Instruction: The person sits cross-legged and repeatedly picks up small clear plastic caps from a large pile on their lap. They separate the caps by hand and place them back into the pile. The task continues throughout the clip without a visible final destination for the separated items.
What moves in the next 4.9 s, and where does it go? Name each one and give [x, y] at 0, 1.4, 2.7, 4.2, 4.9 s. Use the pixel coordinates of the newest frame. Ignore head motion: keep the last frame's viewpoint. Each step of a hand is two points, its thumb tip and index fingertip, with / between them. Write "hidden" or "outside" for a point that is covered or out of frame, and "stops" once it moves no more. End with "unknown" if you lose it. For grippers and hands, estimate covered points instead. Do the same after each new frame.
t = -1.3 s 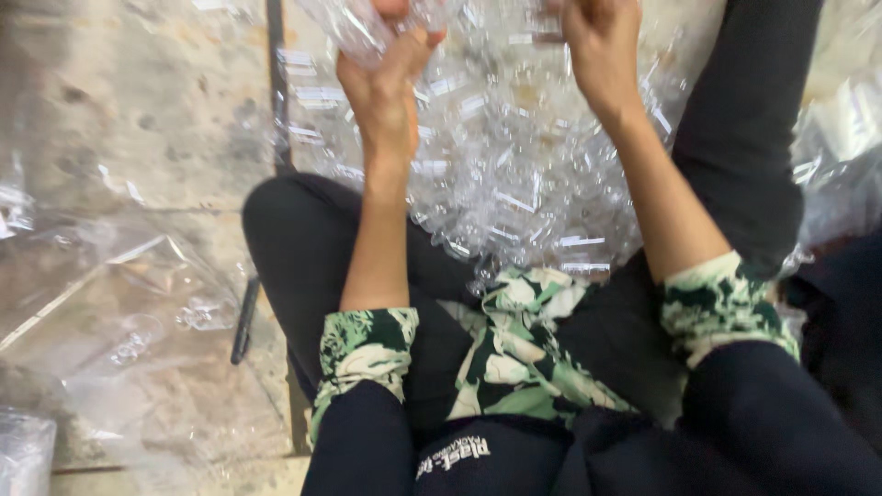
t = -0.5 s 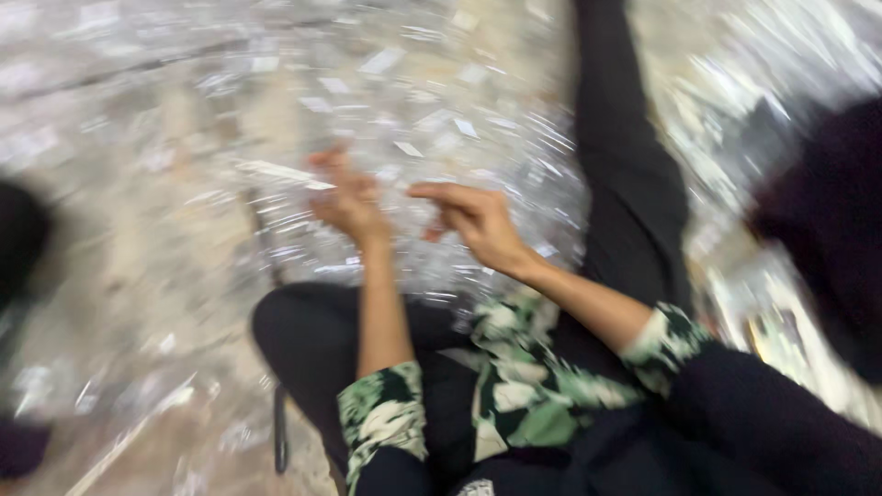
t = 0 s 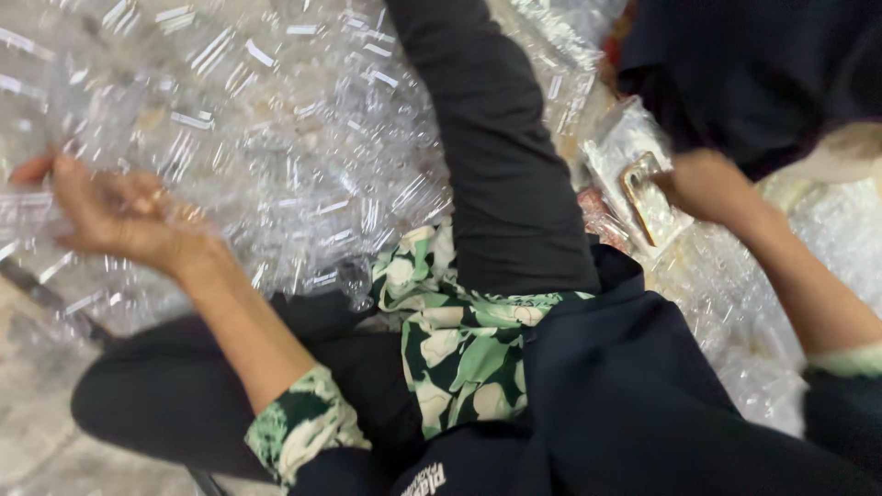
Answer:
stack of clear plastic caps: [76, 172] [127, 183] [261, 139] [254, 123] [262, 104]
stack of clear plastic caps: hidden hidden [373, 77] [340, 72] [388, 19]
left hand: [60, 168]/[37, 166] [163, 149]/[149, 150] [290, 122]/[257, 125] [290, 138]/[195, 98] [291, 152]/[228, 97]
right hand: [649, 187]/[649, 190] [359, 6]/outside [397, 17]/[367, 18] [354, 80]/[325, 22] outside

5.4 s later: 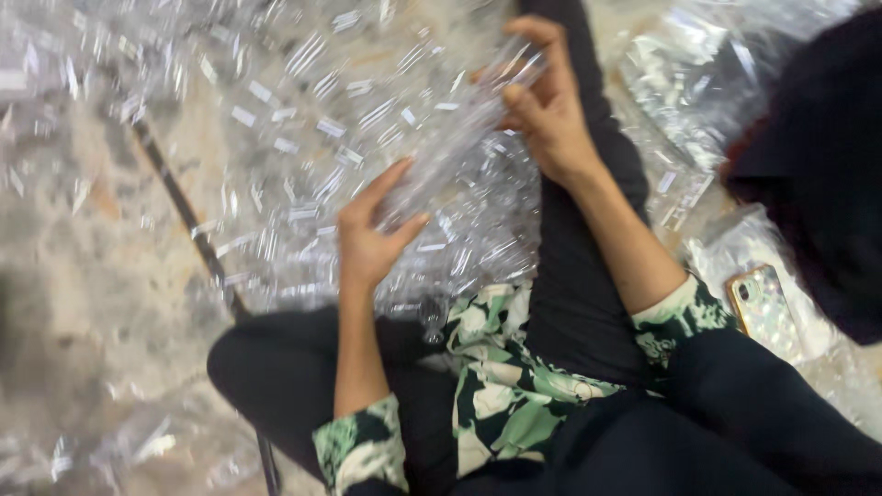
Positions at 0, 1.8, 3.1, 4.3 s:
stack of clear plastic caps: hidden hidden [366, 200] [374, 183]
left hand: [414, 217]/[397, 164] [329, 195]/[323, 182] [356, 184]/[345, 167] [380, 205]/[362, 167]
right hand: [506, 96]/[519, 36] [618, 16]/[629, 12] [392, 229]/[375, 172] [473, 129]/[473, 91]

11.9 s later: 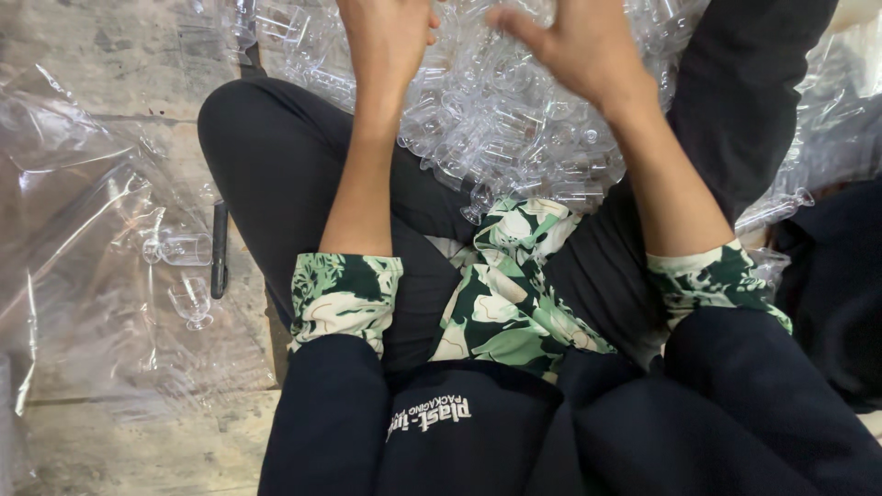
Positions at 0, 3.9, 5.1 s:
stack of clear plastic caps: hidden outside [421, 53]

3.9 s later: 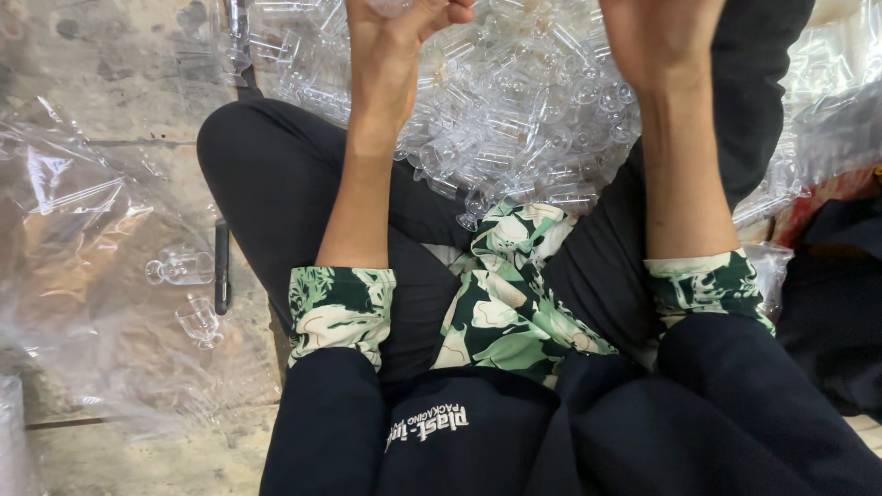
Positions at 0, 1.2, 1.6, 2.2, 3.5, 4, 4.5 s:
stack of clear plastic caps: [391, 7] [412, 66] [425, 12] [467, 12] [516, 25] stops
left hand: outside outside [475, 0]/[476, 1] [492, 9]/[494, 3] [518, 66]/outside [522, 64]/outside [517, 70]/outside

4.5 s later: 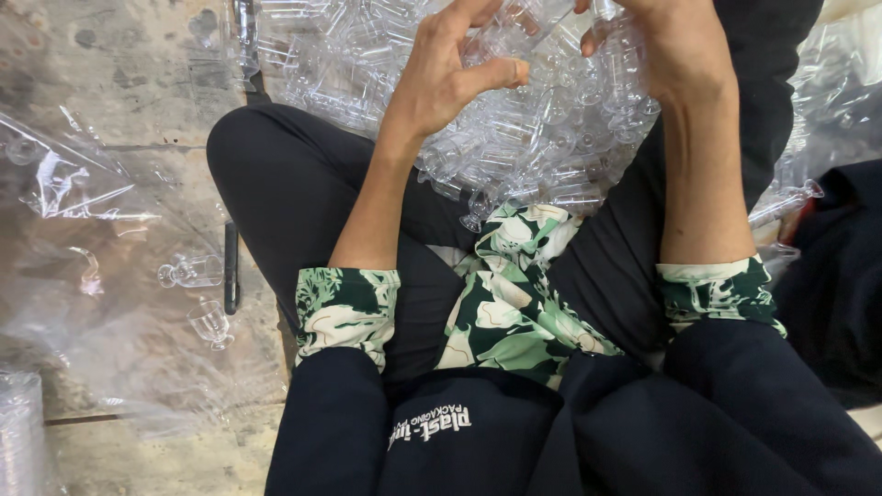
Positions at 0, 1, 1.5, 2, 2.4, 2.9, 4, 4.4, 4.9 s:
stack of clear plastic caps: [521, 25] [526, 6] [615, 29] [616, 10] outside [644, 89] [603, 82] [692, 89] hidden
small clear plastic cap: [623, 62] [677, 63] hidden hidden hidden hidden hidden hidden hidden
left hand: [521, 72]/outside [501, 72]/outside [529, 110]/[564, 21] [529, 91]/[551, 19] outside [474, 56]/outside [590, 66]/outside [666, 154]/[687, 72] [561, 112]/[571, 77]

